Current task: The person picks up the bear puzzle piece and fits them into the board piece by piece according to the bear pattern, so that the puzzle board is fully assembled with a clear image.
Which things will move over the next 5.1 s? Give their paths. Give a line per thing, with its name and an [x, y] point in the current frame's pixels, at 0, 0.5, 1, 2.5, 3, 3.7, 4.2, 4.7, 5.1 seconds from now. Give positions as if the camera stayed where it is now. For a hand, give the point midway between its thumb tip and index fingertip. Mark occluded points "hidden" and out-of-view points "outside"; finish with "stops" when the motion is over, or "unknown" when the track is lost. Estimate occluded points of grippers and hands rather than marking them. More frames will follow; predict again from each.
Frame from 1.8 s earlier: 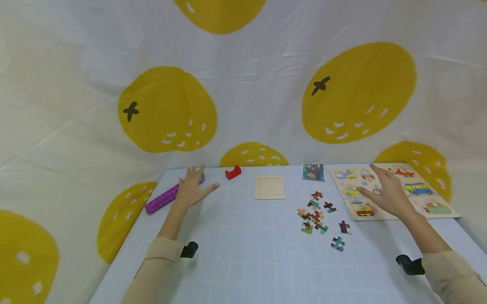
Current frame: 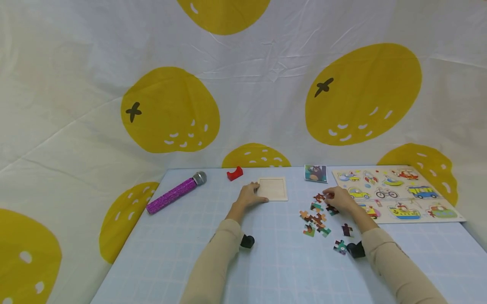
brown bear-face puzzle piece: [320, 198] [320, 197] [320, 197] [276, 181] [271, 183] stops
right hand: [325, 198] [321, 199] [323, 197] [282, 180] [276, 182] [273, 184] [274, 182] [279, 181] [299, 180]

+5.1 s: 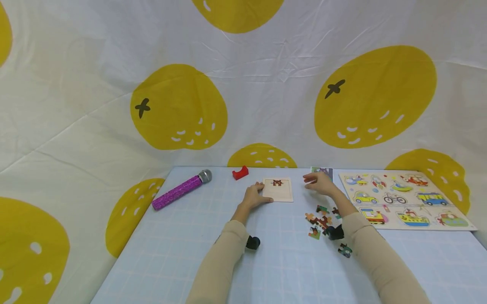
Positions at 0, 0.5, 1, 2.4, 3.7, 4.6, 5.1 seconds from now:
teal corner puzzle piece: [322, 209] [322, 209] [322, 209] [313, 162] [306, 163] [289, 176] [271, 192]
right hand: [305, 182] [337, 192] [325, 210] [316, 164] [306, 162] [288, 174] [270, 190]

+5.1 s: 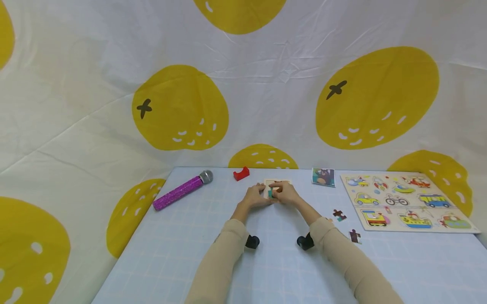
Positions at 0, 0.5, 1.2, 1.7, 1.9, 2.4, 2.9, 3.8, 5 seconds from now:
dark brown and teal puzzle piece: [339, 215] [339, 215] [339, 215] [339, 215] [339, 215] [339, 215] [339, 215] [336, 213] [307, 184]
right hand: [271, 191] [269, 194] [269, 195] [269, 196] [268, 196] [268, 195] [314, 192] [341, 217] [311, 185]

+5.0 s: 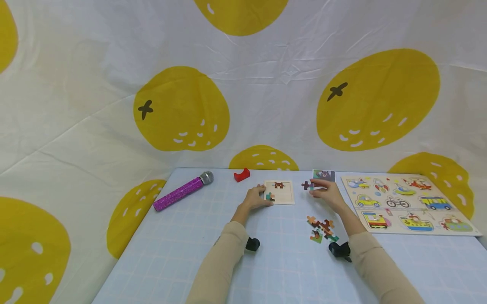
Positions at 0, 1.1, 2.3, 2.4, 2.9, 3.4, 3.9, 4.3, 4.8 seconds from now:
dark brown and teal puzzle piece: [308, 185] [289, 187] [291, 183] stops
right hand: [311, 187] [292, 188] [295, 184] stops

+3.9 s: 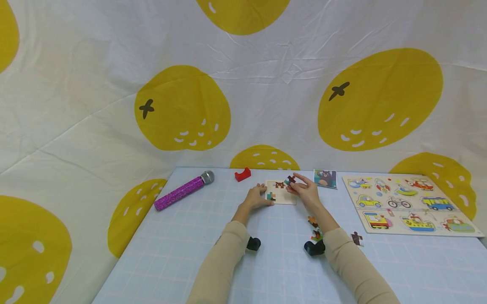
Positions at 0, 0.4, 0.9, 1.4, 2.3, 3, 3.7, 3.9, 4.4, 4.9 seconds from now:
dark brown and teal puzzle piece: [289, 181] [289, 181] [289, 183] [298, 184] [288, 188] stops
right hand: [293, 180] [292, 182] [293, 182] [299, 181] [288, 190] [288, 191] [312, 189] [321, 203] [315, 226] [315, 225]

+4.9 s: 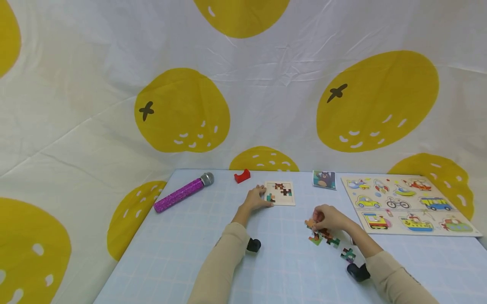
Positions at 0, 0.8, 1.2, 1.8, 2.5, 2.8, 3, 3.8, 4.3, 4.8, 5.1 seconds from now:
orange and peach puzzle piece: [311, 224] [308, 184] [303, 182] [300, 179] [288, 186] [280, 196] [276, 198] stops
right hand: [314, 226] [310, 185] [306, 181] [302, 178] [293, 184] [286, 194] [283, 197] [280, 198] [280, 198] [283, 200] [284, 200]

